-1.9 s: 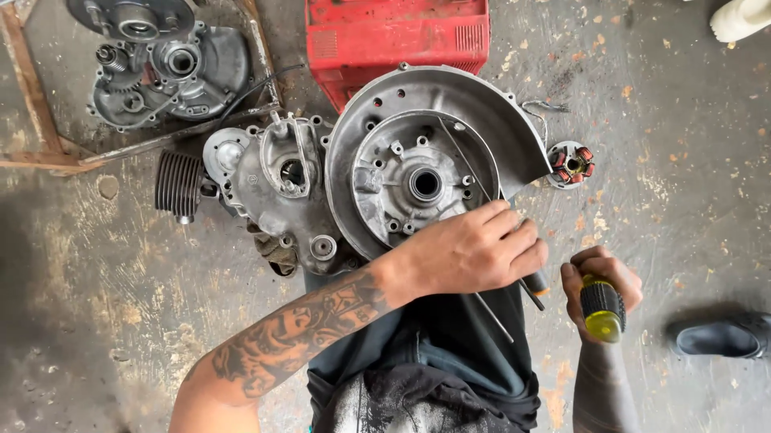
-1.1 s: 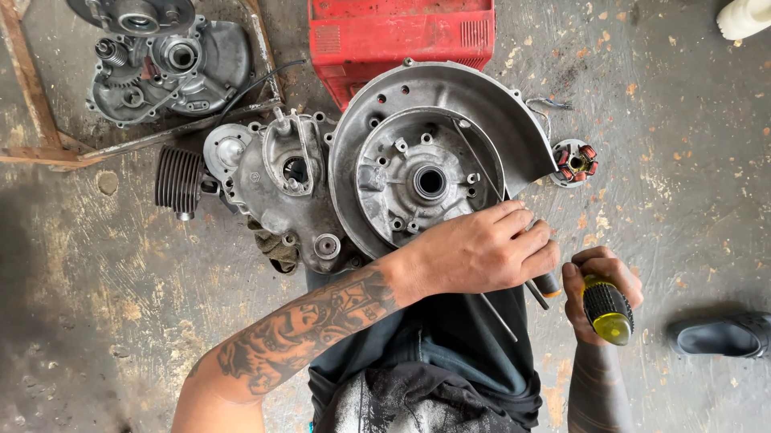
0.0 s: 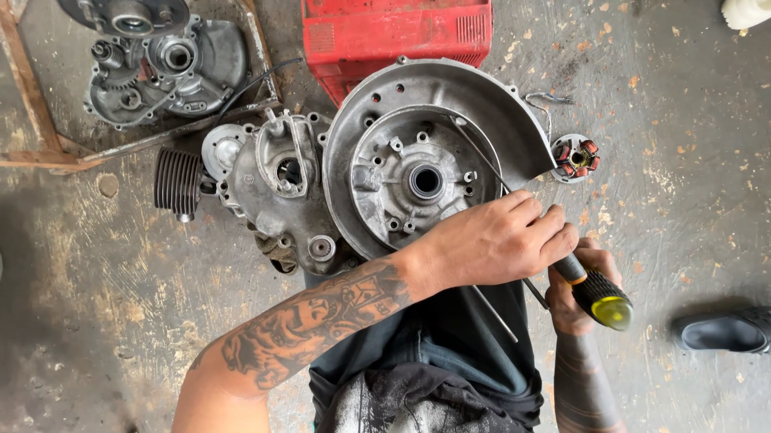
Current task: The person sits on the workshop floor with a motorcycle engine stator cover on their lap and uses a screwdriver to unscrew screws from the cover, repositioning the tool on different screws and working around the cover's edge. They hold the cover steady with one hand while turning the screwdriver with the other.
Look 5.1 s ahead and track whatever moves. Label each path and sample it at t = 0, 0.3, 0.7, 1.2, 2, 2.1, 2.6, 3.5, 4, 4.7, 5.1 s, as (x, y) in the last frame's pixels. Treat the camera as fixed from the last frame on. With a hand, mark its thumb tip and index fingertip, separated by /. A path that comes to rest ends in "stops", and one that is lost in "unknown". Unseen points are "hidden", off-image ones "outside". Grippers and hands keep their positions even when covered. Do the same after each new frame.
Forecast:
yellow and black screwdriver: (589, 289) (591, 288) (601, 276) (610, 266) (607, 271) (606, 271) (606, 277) (596, 278) (603, 281) (593, 281) (571, 270)
long grey and orange screwdriver: (520, 202) (527, 201) (534, 198) (501, 184) (528, 200) (527, 197) (527, 197) (531, 197) (534, 199) (533, 195) (522, 183)
left hand: (552, 225)/(564, 223) (559, 221)/(572, 219) (569, 217)/(578, 212) (534, 205)/(545, 197) (563, 230)/(578, 216) (564, 225)/(576, 215) (563, 225)/(578, 214) (567, 225)/(578, 215) (576, 227)/(582, 220) (570, 222)/(584, 213) (555, 203)/(568, 197)
right hand: (547, 254)/(566, 262) (556, 249)/(573, 263) (561, 237)/(578, 258) (581, 255)/(596, 257) (584, 263)/(595, 258) (585, 262)/(596, 258) (574, 265)/(591, 263) (564, 262)/(576, 255) (569, 259)/(587, 261) (568, 265)/(575, 258) (541, 264)/(552, 245)

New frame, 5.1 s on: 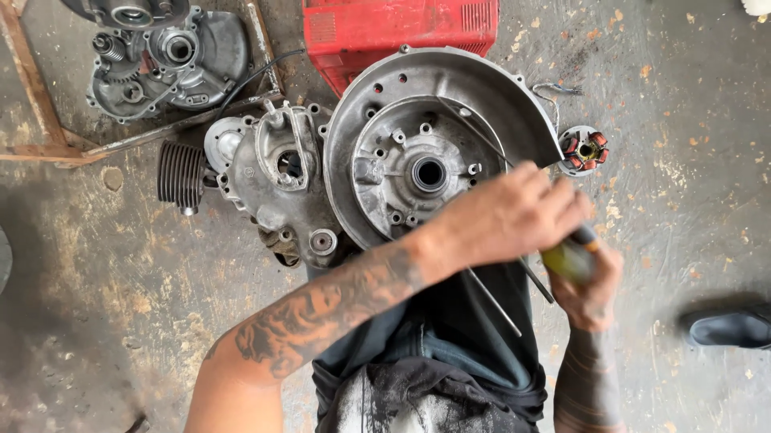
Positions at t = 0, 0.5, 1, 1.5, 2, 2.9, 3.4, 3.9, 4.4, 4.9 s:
silver engine crankcase cover: (394, 177) (394, 177) (394, 177) (394, 177) (401, 188) (398, 194) (399, 194) (402, 200) (403, 187) (403, 187)
yellow and black screwdriver: (576, 265) (594, 274) (606, 249) (599, 252) (628, 261) (631, 269) (640, 273) (637, 275) (628, 285) (574, 234)
long grey and orange screwdriver: (523, 177) (521, 213) (544, 209) (536, 206) (576, 182) (579, 185) (594, 189) (581, 191) (549, 203) (506, 112)
left hand: (557, 196)/(570, 191) (544, 252)/(548, 248) (580, 279)/(597, 270) (572, 260)/(601, 234) (429, 129)/(467, 43) (456, 121)/(466, 55) (447, 122)/(466, 58) (469, 129)/(467, 65) (437, 104)/(459, 37) (528, 178)/(546, 178)
right hand: (545, 258)/(556, 239) (565, 261)/(572, 263) (584, 275)/(580, 243) (571, 279)/(559, 241) (591, 280)/(580, 236) (592, 280)/(583, 239) (601, 282)/(597, 239) (599, 282)/(594, 241) (582, 291)/(588, 249) (522, 253)/(527, 209)

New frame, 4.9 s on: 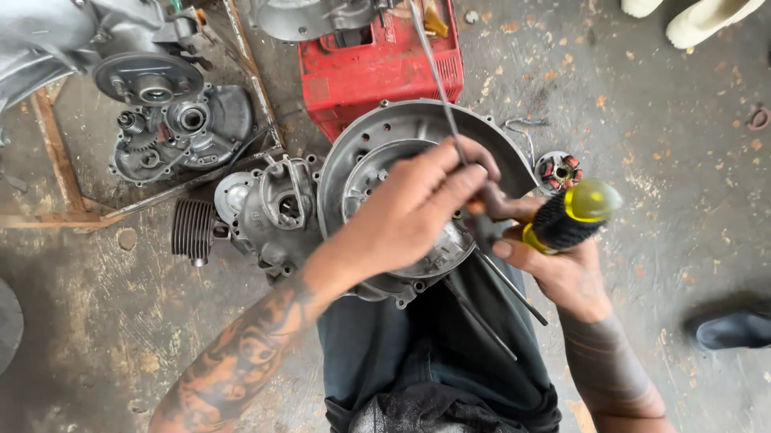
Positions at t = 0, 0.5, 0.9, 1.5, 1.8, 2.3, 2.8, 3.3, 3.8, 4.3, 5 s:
silver engine crankcase cover: (382, 208) (382, 208) (382, 208) (382, 208) (382, 208) (382, 208) (382, 208) (394, 198) stops
yellow and black screwdriver: (546, 233) (596, 251) (592, 255) (568, 222) (686, 213) (528, 245) (508, 240) (513, 216) (505, 212) (505, 208) (500, 192)
long grey and orange screwdriver: (453, 126) (331, 167) (345, 168) (360, 155) (378, 117) (409, 130) (442, 86) (404, 91) (408, 113) stops
left hand: (477, 178)/(496, 178) (341, 177)/(355, 135) (342, 176)/(363, 140) (338, 182)/(351, 142) (363, 159)/(363, 136) (415, 153)/(413, 147) (441, 150)/(449, 140) (403, 134)/(394, 90) (422, 143)/(397, 93) (439, 148)/(394, 92) (427, 142)/(391, 100)
right hand: (502, 255)/(501, 214) (561, 256)/(558, 232) (558, 259)/(557, 238) (571, 238)/(566, 221) (676, 227)/(699, 194) (508, 251)/(527, 246) (517, 340)/(510, 219) (522, 260)/(523, 200) (518, 250)/(514, 199) (521, 244)/(510, 196) (520, 226)/(507, 181)

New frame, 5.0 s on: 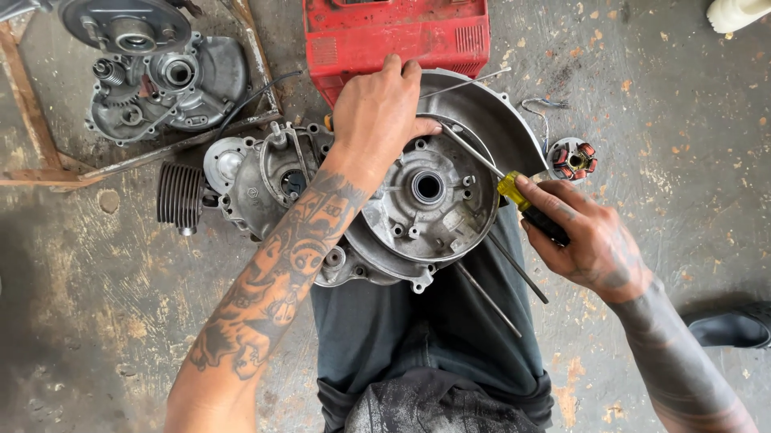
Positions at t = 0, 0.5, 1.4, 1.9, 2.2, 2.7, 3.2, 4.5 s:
yellow and black screwdriver: (513, 190) (520, 202) (518, 191) (523, 218) (525, 226) (514, 226) (512, 230) (515, 219)
long grey and orange screwdriver: (419, 97) (421, 101) (428, 99) (425, 107) (427, 112) (431, 110) (434, 111) (440, 109)
left hand: (436, 128)/(401, 78) (433, 135)/(405, 65) (444, 132)/(405, 80) (438, 137)/(411, 68) (453, 143)/(427, 58) (459, 141)/(426, 61) (466, 143)/(424, 64) (464, 138)/(422, 69)
right hand: (530, 227)/(522, 179) (534, 242)/(529, 192) (534, 223)/(527, 182) (539, 258)/(534, 210) (533, 268)/(538, 220) (521, 266)/(527, 219) (518, 266)/(525, 225) (524, 258)/(526, 214)

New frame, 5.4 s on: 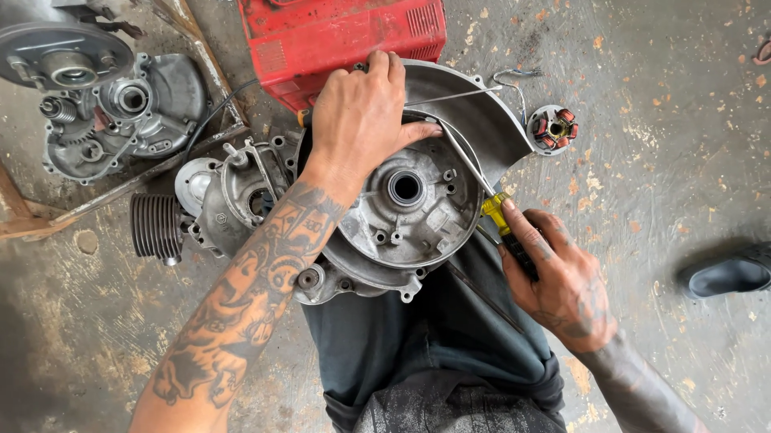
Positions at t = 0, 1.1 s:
yellow and black screwdriver: (496, 210) (495, 191)
right hand: (508, 249)/(508, 203) (514, 230)/(503, 185)

